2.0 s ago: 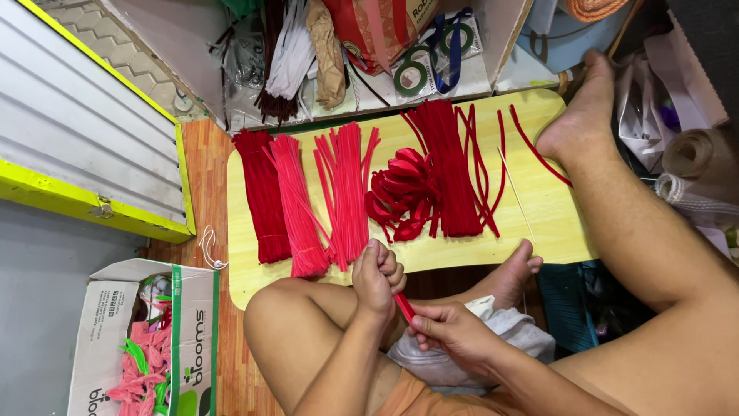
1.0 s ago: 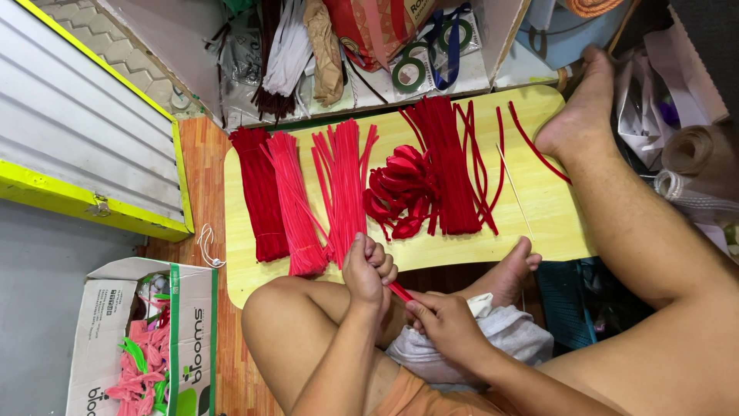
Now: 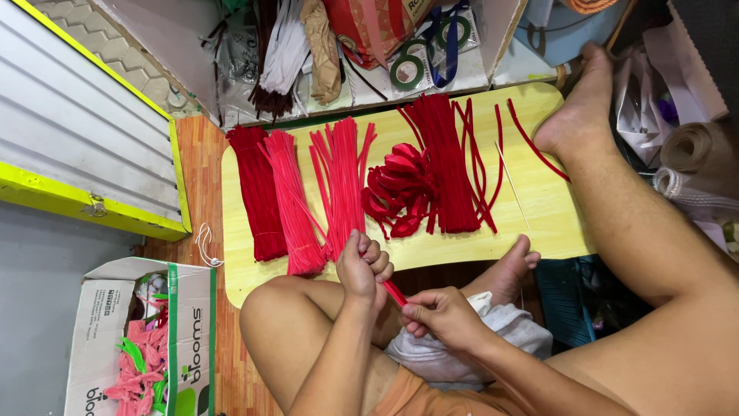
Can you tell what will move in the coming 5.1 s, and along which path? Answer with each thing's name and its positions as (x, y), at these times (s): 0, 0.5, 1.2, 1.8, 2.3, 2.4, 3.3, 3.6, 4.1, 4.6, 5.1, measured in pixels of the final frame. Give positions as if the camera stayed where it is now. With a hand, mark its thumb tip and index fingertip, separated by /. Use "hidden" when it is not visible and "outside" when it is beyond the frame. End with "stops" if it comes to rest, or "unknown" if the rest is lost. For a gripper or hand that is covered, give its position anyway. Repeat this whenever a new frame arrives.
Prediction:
folded pink-red pipe cleaner piece: (395, 294) (407, 311) (406, 292) (414, 284) (418, 286) (417, 286) (417, 288) (417, 288) (417, 285) (423, 284) (439, 290)
left hand: (356, 230)/(363, 250) (393, 241)/(387, 262) (407, 248)/(401, 270) (405, 245)/(426, 281) (420, 250)/(437, 277) (415, 248)/(436, 273) (415, 245)/(436, 272) (414, 245)/(436, 272) (412, 245)/(434, 270) (423, 259)/(425, 259) (436, 293)/(434, 298)

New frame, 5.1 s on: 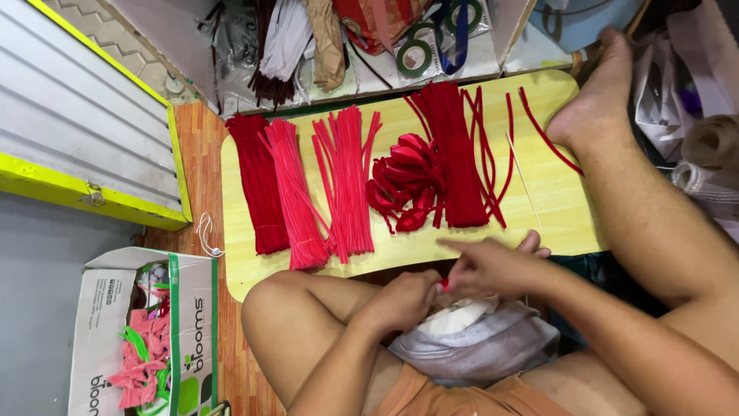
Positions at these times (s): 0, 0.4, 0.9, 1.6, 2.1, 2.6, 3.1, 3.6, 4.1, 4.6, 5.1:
folded pink-red pipe cleaner piece: (443, 284) (435, 264) (415, 244) (404, 246) (454, 276) (420, 248) (422, 252) (426, 253) (436, 261) stops
dark red pipe cleaner: (512, 151) (510, 151) (541, 99) (461, 285) (443, 311) (572, 278) (510, 297) (508, 295) (508, 301) (499, 298) (509, 298)
left hand: (439, 286)/(438, 291) (428, 266)/(432, 269) (413, 246)/(416, 253) (402, 241)/(412, 249) (453, 278)/(458, 288) (418, 251)/(433, 246) (418, 256)/(429, 247) (426, 258)/(436, 248) (437, 265)/(445, 256) (438, 268)/(443, 255) (439, 271)/(443, 254)
right hand: (592, 29)/(570, 36) (596, 27)/(572, 36) (539, 131)/(542, 132) (450, 265)/(449, 257) (465, 240)/(449, 218) (498, 230)/(495, 224) (447, 270)/(446, 265) (451, 270)/(452, 262) (451, 268)/(446, 262) stops

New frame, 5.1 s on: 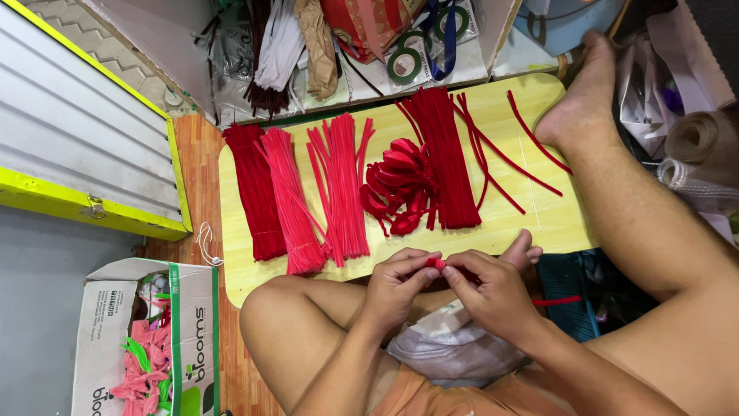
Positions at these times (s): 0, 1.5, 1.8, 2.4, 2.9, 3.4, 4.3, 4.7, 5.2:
folded pink-red pipe cleaner piece: (434, 265) (433, 263) (433, 266) (415, 255) (388, 244) (404, 250) (440, 293) (442, 296) (458, 275)
dark red pipe cleaner: (506, 296) (479, 268) (474, 267) (440, 256) (435, 245) (447, 244) (463, 310) (463, 315) (480, 244)
left hand: (436, 271)/(439, 254) (439, 271)/(435, 259) (443, 276)/(438, 261) (418, 256)/(420, 247) (394, 239)/(398, 253) (405, 244)/(416, 244) (453, 291)/(445, 305) (454, 298)/(449, 306) (464, 275)/(470, 282)
right hand: (447, 270)/(441, 265) (449, 266)/(446, 257) (449, 268)/(444, 263) (453, 265)/(447, 254) (510, 239)/(509, 237) (537, 209)/(532, 196) (439, 263)/(426, 241) (436, 266)/(428, 263) (511, 205)/(504, 207)

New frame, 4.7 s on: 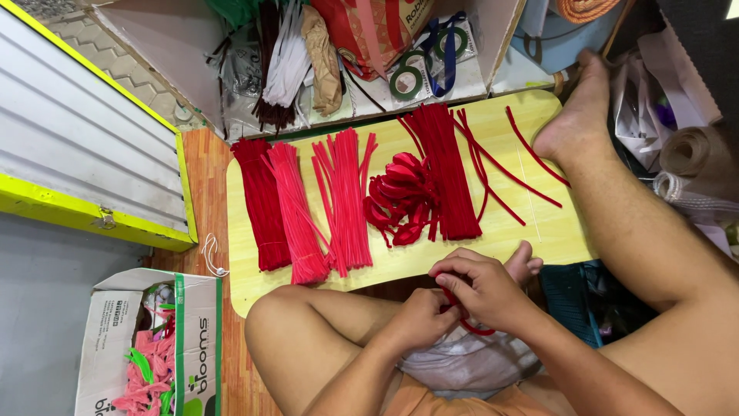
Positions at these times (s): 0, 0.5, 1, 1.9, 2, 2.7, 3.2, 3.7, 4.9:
folded pink-red pipe cleaner piece: (446, 307) (462, 286) (497, 285) (473, 297) (458, 293) hidden hidden (417, 346) hidden
dark red pipe cleaner: (468, 326) (483, 254) (514, 265) (498, 272) (481, 270) (467, 273) (458, 275) (482, 359) (489, 335)
left hand: (458, 309)/(453, 317) (468, 285)/(473, 292) (494, 296)/(494, 304) (471, 297)/(472, 312) (454, 293)/(455, 307) (432, 298)/(422, 293) (424, 293)/(420, 294) (439, 342)/(431, 353) (454, 329)/(450, 352)
right hand: (440, 276)/(432, 273) (512, 216)/(505, 218) (579, 196)/(576, 203) (545, 209)/(550, 212) (530, 209)/(531, 217) (437, 290)/(438, 294) (430, 283)/(436, 296) (457, 340)/(444, 344) (470, 330)/(457, 329)

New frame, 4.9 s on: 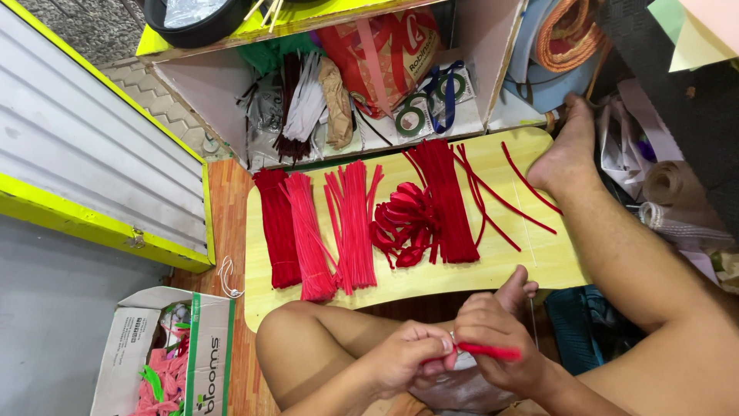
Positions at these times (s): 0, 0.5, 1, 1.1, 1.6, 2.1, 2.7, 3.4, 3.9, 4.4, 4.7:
folded pink-red pipe cleaner piece: hidden hidden (450, 323) (451, 337) (485, 352) (459, 321) (438, 301) (410, 309) stops
dark red pipe cleaner: (485, 349) (453, 326) (448, 305) (451, 306) (458, 326) (434, 299) (410, 279) (413, 282) stops
wooden skewer: (525, 231) (525, 231) (525, 231) (525, 231) (525, 231) (525, 231) (525, 231) (527, 228) (485, 242) (473, 242) (468, 244)
left hand: (454, 344)/(450, 366) (439, 324)/(428, 335) (449, 314)/(456, 331) (455, 318)/(463, 329) (467, 332)/(465, 335) (443, 306)/(434, 316) (424, 283)/(427, 276) (409, 286)/(412, 288) stops
right hand: (465, 341)/(454, 341) (449, 322)/(447, 324) (461, 317)/(453, 306) (469, 313)/(462, 310) (464, 318)/(459, 311) (459, 312)/(454, 308) (445, 291)/(446, 288) (551, 91)/(539, 98) stops

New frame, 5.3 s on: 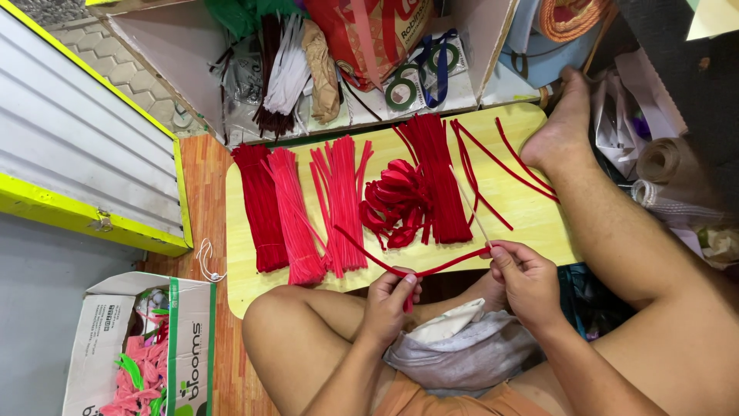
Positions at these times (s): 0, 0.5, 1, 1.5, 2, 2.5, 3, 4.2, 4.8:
folded pink-red pipe cleaner piece: (409, 296) (400, 263) hidden hidden hidden hidden hidden hidden hidden
dark red pipe cleaner: (416, 274) (422, 299) (436, 300) (432, 292) (443, 291) (430, 283) (441, 293) (472, 312) (438, 277)
wooden skewer: (476, 217) (407, 353) hidden hidden hidden hidden hidden hidden (400, 281)
left hand: (413, 276)/(419, 280) (409, 272)/(397, 280) (435, 319)/(417, 325) (428, 316)/(418, 313) (425, 322)/(421, 315) (419, 304)/(416, 298) (451, 315)/(440, 309) (455, 256)/(520, 268) (415, 302)/(411, 300)
right hand: (558, 66)/(537, 68) (560, 62)/(543, 65) (572, 59)/(548, 59) (583, 58)/(558, 60) (591, 55)/(563, 61) (590, 51)/(552, 77) (590, 55)/(551, 82) (589, 56)/(561, 63) (580, 56)/(555, 62)

